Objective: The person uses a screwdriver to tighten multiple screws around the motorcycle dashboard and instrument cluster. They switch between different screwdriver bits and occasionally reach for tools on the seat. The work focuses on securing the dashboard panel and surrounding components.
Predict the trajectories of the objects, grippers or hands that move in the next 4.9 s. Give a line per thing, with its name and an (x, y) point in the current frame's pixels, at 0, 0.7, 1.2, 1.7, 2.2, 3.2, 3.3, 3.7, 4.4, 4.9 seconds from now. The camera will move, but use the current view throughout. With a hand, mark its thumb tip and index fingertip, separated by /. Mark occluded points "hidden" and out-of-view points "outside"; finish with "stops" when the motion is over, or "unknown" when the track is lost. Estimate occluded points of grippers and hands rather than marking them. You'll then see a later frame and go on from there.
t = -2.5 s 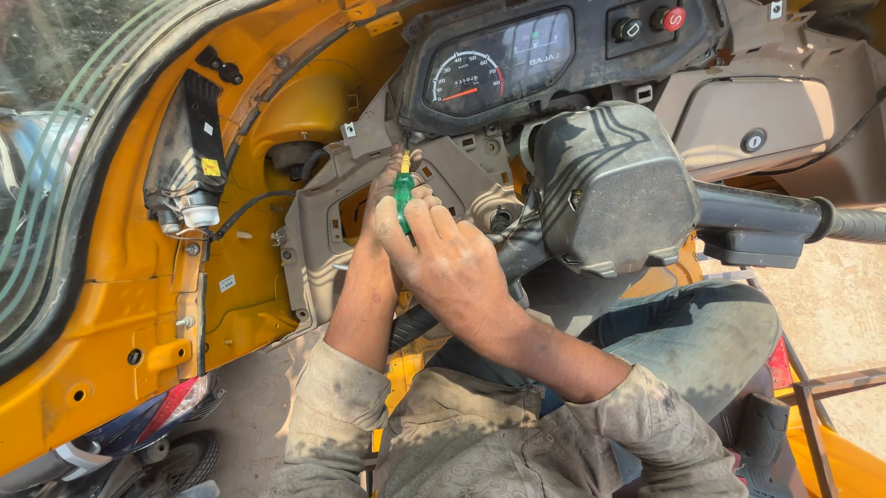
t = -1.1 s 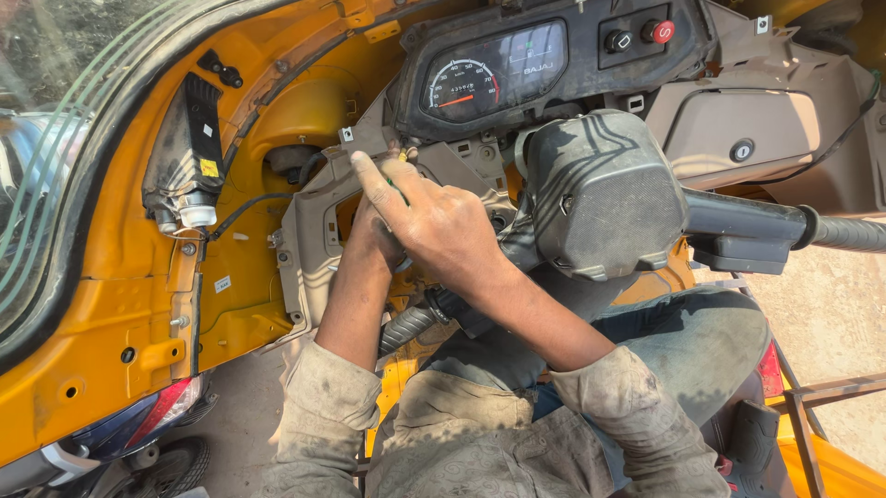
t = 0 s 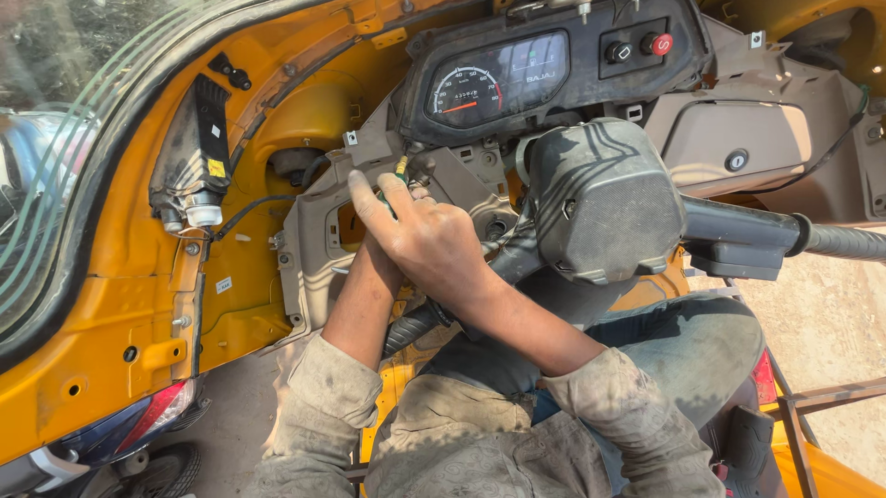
green-handled screwdriver with yellow shaft: (392, 185) (383, 196) (386, 195) (388, 193) (389, 186) (434, 156) (443, 155) (449, 157) (464, 164) (535, 200)
left hand: (424, 183)/(431, 171) (402, 185)/(414, 178) (425, 195)/(423, 193) (430, 191)/(431, 195) (393, 166)/(424, 165) (414, 165)/(421, 166) (438, 170)/(441, 165) (465, 172)/(471, 161) (462, 178)/(474, 170) (461, 159)/(479, 151)
right hand: (386, 218)/(358, 170) (381, 221)/(346, 174) (384, 209)/(351, 178) (384, 216)/(355, 190) (384, 209)/(338, 173) (478, 159)/(486, 166) (487, 164)/(486, 161) (480, 162)/(485, 164) (451, 178)/(480, 173) (530, 239)/(540, 207)

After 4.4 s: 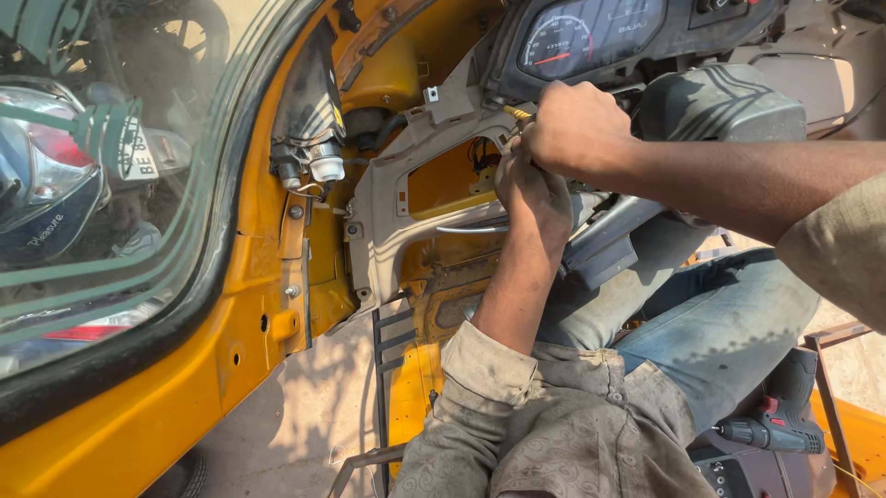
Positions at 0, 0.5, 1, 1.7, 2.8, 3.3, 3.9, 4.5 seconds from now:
green-handled screwdriver with yellow shaft: (543, 122) (625, 153) (676, 159) (629, 144) (602, 89) (609, 80) (616, 67) (608, 73)
small metal screw: hidden (538, 113) (572, 114) hidden hidden hidden hidden hidden
left hand: (526, 140)/(539, 131) (523, 121)/(543, 111) (555, 105)/(573, 100) (557, 126)/(565, 128) (580, 109)/(584, 114) (574, 87)/(583, 97) (569, 78)/(586, 101) (597, 97)/(592, 64)
right hand: (530, 137)/(557, 131) (654, 184)/(662, 152) (714, 185)/(716, 145) (670, 168)/(659, 140) (622, 93)/(620, 65) (642, 81)/(656, 37) (634, 92)/(648, 46) (635, 80)/(645, 37)

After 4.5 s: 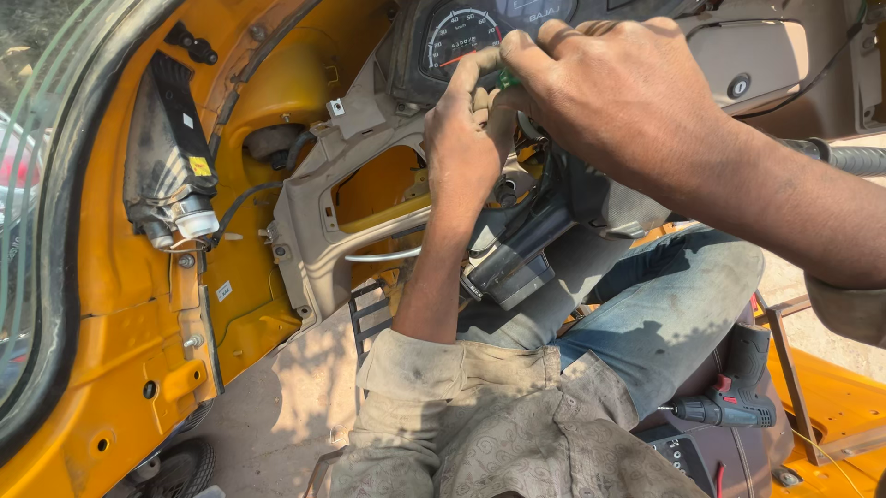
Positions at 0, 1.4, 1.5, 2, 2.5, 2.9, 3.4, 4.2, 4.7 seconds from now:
green-handled screwdriver with yellow shaft: (509, 76) (529, 66) (524, 70) (492, 78) (505, 88) (522, 77) (519, 71) (519, 83) (526, 85)
left hand: (509, 97)/(502, 60) (509, 80)/(511, 61) (509, 87)/(507, 72) (485, 89)/(473, 72) (493, 96)/(497, 87) (496, 103)/(498, 89) (500, 91)/(500, 68) (499, 97)/(502, 73) (505, 93)/(498, 80)
right hand: (529, 90)/(532, 42) (576, 62)/(547, 43) (566, 77)/(545, 43) (523, 88)/(491, 56) (545, 95)/(536, 57) (526, 116)/(538, 66) (514, 110)/(567, 68) (547, 106)/(546, 77) (543, 107)/(545, 70)

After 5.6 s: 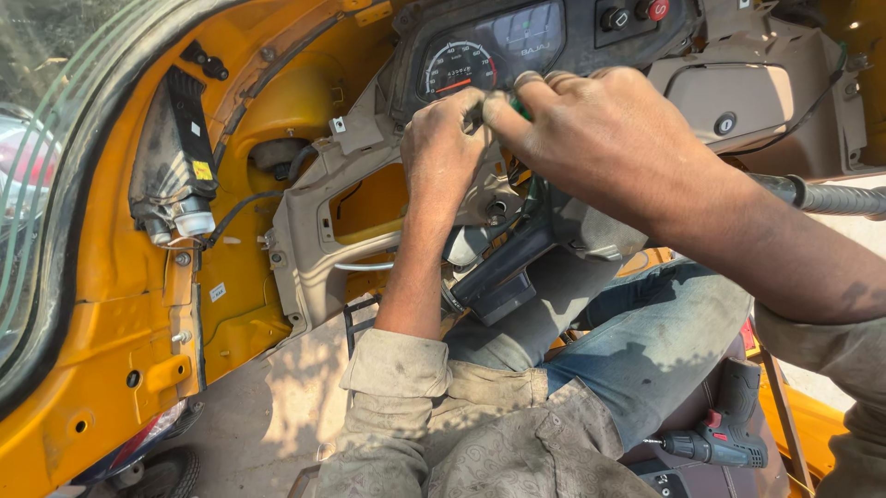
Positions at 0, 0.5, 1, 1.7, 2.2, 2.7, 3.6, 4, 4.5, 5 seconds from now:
green-handled screwdriver with yellow shaft: (514, 105) (502, 117) (516, 121) (504, 115) (496, 123) (511, 122) (538, 119) (539, 115) (628, 196) (790, 256)
small metal screw: hidden hidden hidden hidden hidden hidden hidden hidden (483, 109) (663, 125)
left hand: (489, 116)/(486, 98) (502, 124)/(498, 97) (501, 123)/(509, 96) (502, 133)/(505, 96) (489, 112)/(468, 80) (451, 120)/(453, 110) (469, 129)/(484, 123) (458, 118)/(473, 106) (462, 105)/(486, 104) (651, 104)/(672, 119)
right hand: (531, 119)/(516, 86) (522, 133)/(546, 109) (518, 132)/(562, 110) (529, 118)/(545, 98) (539, 127)/(552, 110) (503, 174)/(524, 176) (558, 127)/(593, 120) (544, 131)/(587, 114) (642, 241)/(654, 195) (792, 310)/(810, 257)

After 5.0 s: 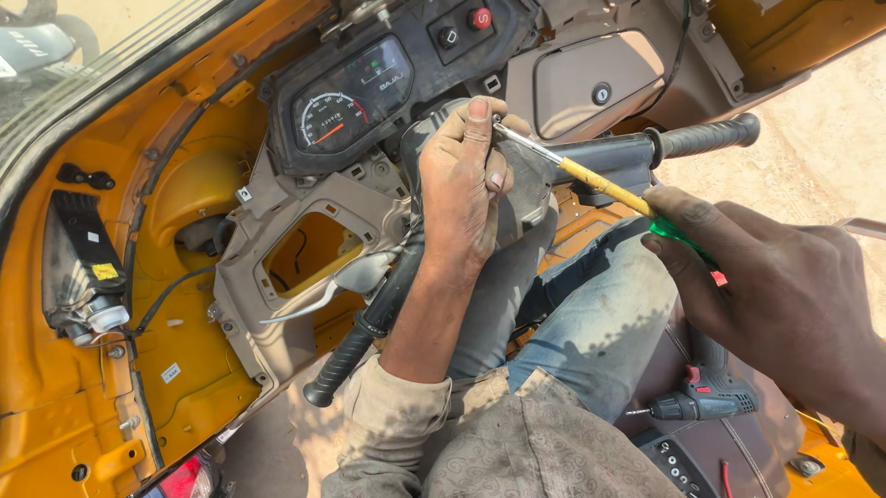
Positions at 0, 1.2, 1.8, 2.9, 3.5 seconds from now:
green-handled screwdriver with yellow shaft: (640, 206) (672, 98) (609, 60) (621, 31) (596, 56)
small metal screw: (496, 120) (589, 49) (537, 40) hidden hidden
left hand: (474, 106)/(504, 113) (569, 29)/(583, 51) (558, 56)/(560, 59) (569, 16)/(585, 1) (554, 33)/(578, 29)
right hand: (655, 255)/(656, 202) (692, 131)/(702, 108) (630, 76)/(638, 61) (645, 39)/(659, 8) (616, 72)/(635, 53)

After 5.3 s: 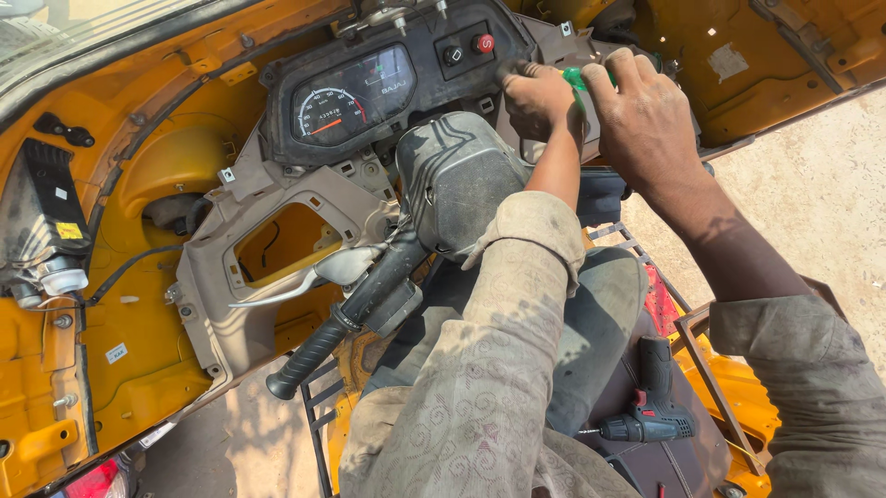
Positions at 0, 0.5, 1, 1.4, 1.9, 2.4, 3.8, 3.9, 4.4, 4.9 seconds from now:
green-handled screwdriver with yellow shaft: (572, 79) (576, 82) (590, 67) (589, 68) (593, 61) (594, 61) (597, 71) (599, 72) (606, 84) (595, 81)
right hand: (602, 100)/(601, 69) (600, 109)/(584, 84) (588, 84)/(599, 41) (593, 68)/(614, 26) (595, 62)/(630, 8) (596, 60)/(624, 9) (615, 90)/(634, 65) (615, 87)/(641, 75) (607, 98)/(636, 81) (607, 90)/(641, 100)

